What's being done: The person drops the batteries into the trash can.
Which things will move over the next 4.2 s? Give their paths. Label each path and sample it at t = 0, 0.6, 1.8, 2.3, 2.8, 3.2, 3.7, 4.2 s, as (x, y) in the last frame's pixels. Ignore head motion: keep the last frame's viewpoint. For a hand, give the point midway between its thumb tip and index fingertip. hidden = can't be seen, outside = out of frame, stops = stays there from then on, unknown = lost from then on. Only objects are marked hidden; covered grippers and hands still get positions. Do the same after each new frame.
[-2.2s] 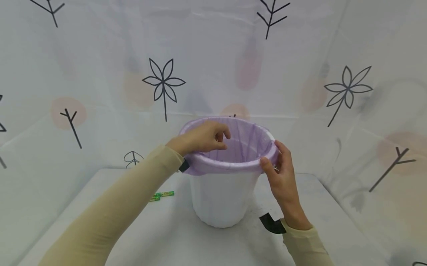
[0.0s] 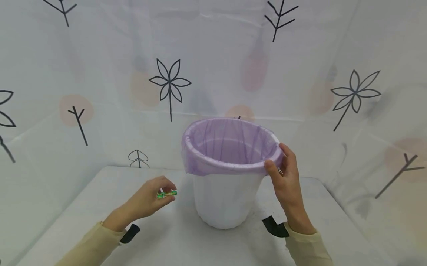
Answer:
green and yellow battery: (160, 198) (160, 198) (158, 199) (160, 199) (162, 201) (163, 202) (164, 203) (170, 206)
left hand: (180, 197) (172, 200) (166, 203) (167, 204) (169, 205) (171, 205) (171, 207) (177, 209)

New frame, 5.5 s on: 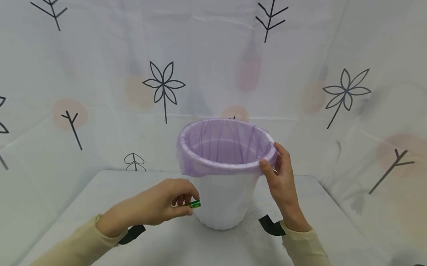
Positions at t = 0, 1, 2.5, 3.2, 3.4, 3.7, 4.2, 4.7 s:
green and yellow battery: (193, 205) (208, 144) (227, 144) hidden hidden hidden hidden hidden
left hand: (200, 209) (214, 148) (233, 147) (232, 145) (227, 144) (215, 148) (198, 166) (187, 184)

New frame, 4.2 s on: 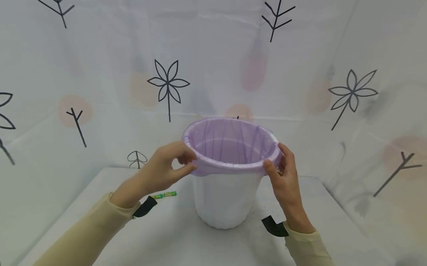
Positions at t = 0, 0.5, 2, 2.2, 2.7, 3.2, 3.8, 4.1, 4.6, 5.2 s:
green and yellow battery: (157, 197) (157, 197) (157, 197) (158, 195) (160, 197) (160, 198) (164, 199) (169, 198) (176, 195) (186, 185)
left hand: (202, 166) (190, 183) (166, 198) (165, 199) (165, 201) (166, 203) (169, 203) (174, 203) (179, 200) (188, 191)

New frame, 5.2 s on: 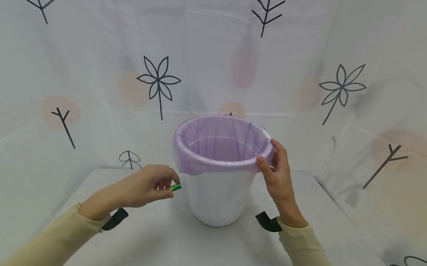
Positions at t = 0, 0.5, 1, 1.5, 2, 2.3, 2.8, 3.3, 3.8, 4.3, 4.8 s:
green and yellow battery: (175, 188) (189, 173) (203, 146) (215, 137) (219, 139) (220, 139) (220, 139) hidden hidden hidden hidden
left hand: (181, 191) (196, 176) (208, 150) (220, 141) (224, 143) (225, 143) (226, 143) (226, 142) (226, 141) (223, 136) (205, 141)

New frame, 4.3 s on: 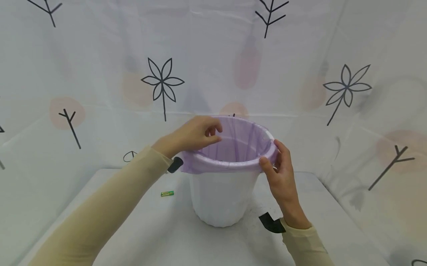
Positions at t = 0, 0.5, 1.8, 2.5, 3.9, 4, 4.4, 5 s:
left hand: (226, 137) (208, 141) (182, 184) (179, 193) (176, 198) stops

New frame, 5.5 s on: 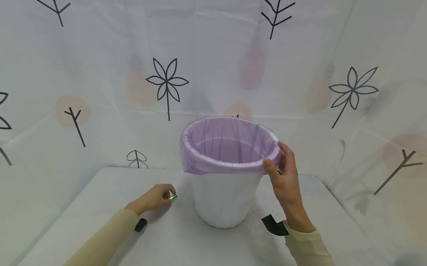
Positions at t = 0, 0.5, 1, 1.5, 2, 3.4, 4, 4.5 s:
green and yellow battery: (172, 197) (179, 206) (189, 213) (196, 215) (202, 204) (223, 137) (229, 139) (228, 141)
left hand: (179, 200) (186, 208) (196, 215) (203, 218) (208, 208) (228, 139) (234, 141) (233, 142)

